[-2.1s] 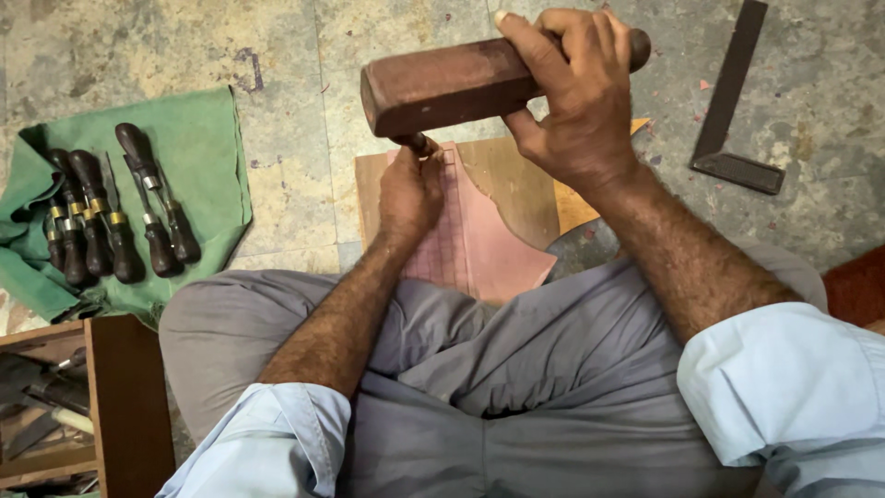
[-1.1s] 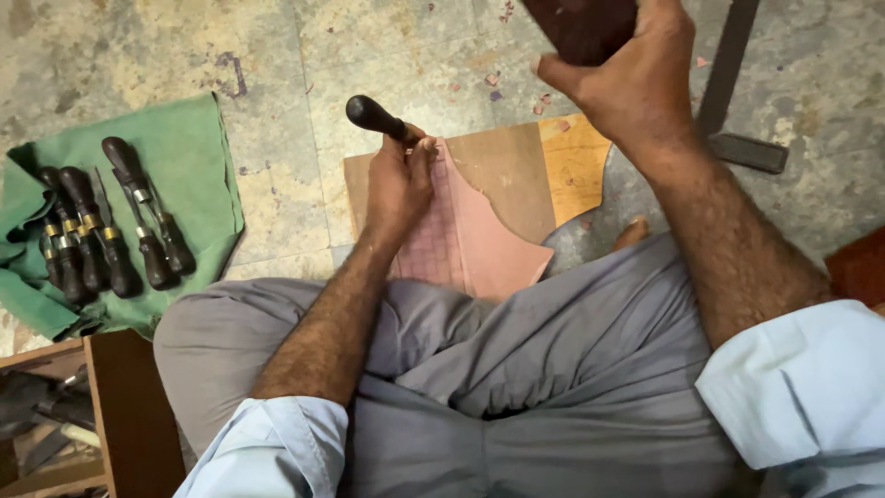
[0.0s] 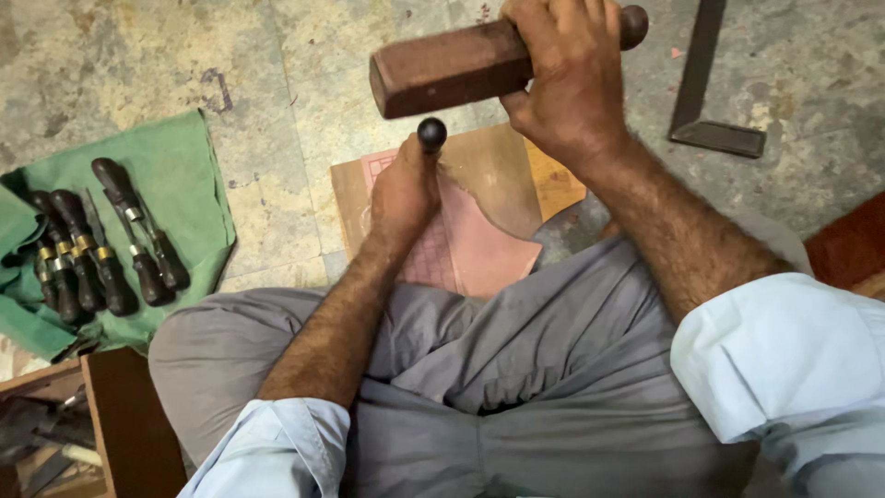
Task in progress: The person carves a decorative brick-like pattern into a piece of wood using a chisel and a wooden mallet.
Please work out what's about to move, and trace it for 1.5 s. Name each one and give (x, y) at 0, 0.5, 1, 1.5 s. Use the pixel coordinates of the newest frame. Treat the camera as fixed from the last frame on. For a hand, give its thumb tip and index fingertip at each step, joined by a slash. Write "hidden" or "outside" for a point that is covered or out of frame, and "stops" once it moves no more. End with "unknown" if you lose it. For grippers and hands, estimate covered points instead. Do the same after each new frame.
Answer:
wooden mallet: (498, 61) (489, 65) (518, 42) (501, 40)
right hand: (516, 83)/(512, 24) (508, 73)/(511, 25) (502, 69)/outside (509, 60)/outside

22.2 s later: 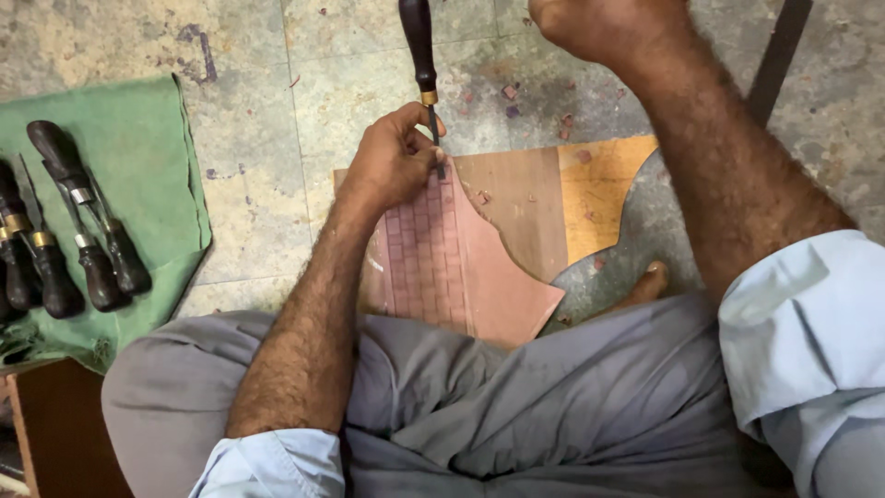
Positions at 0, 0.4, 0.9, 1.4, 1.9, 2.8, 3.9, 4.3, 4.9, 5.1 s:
wooden mallet: hidden outside (638, 32) (595, 59) (561, 93) (581, 111) hidden hidden hidden hidden
dark-handled chisel: (426, 83) (424, 84) (402, 108) (414, 117) (433, 142) (473, 115) (527, 102) (526, 95) (549, 86) (554, 81)
left hand: (438, 152)/(440, 137) (434, 154)/(437, 141) (422, 154)/(424, 138) (436, 163)/(431, 153) (442, 174)/(443, 159) (439, 170)/(451, 158) (451, 156)/(425, 127) (450, 163)/(432, 144) (412, 123)/(394, 108) (318, 101)/(310, 97)

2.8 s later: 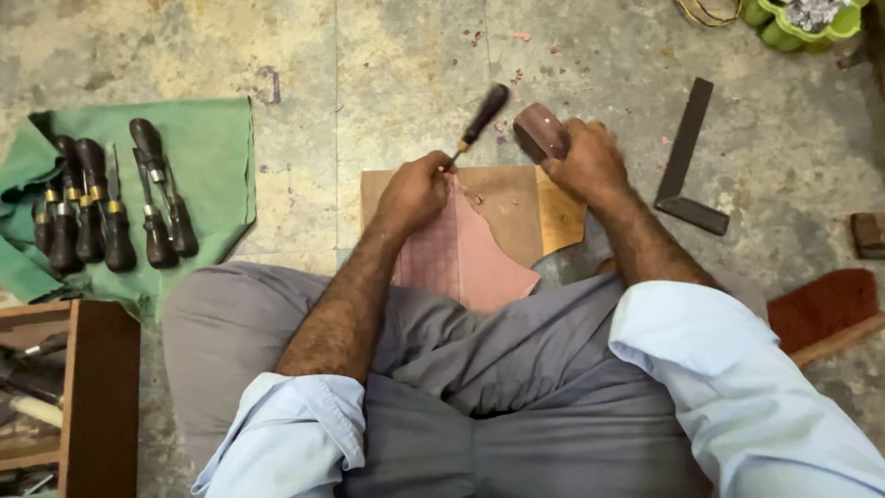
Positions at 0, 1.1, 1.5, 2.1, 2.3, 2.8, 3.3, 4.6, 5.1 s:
wooden mallet: (556, 142) hidden hidden hidden hidden hidden (587, 190) stops
dark-handled chisel: (470, 136) (512, 126) (511, 118) (529, 113) (532, 109) (534, 112) (482, 187) (393, 178) (347, 161)
wooden board with pink brick pattern: (454, 235) (454, 235) (454, 235) (454, 235) (454, 235) (454, 235) (454, 235) (465, 238) (470, 245)
left hand: (441, 177)/(451, 169) (451, 168)/(432, 146) (450, 175)/(436, 160) (422, 141)/(408, 129) (352, 114)/(346, 112) (217, 296)/(234, 288) (419, 275)/(415, 256) (405, 218)/(402, 226) (379, 191)/(381, 193)
right hand: (549, 166)/(566, 136) (494, 154)/(508, 148) (486, 143)/(498, 141) (505, 136)/(510, 131) (511, 133)/(513, 129) (520, 140)/(530, 135) (466, 216)/(472, 211) (498, 270)/(530, 275) (527, 237)/(554, 232)

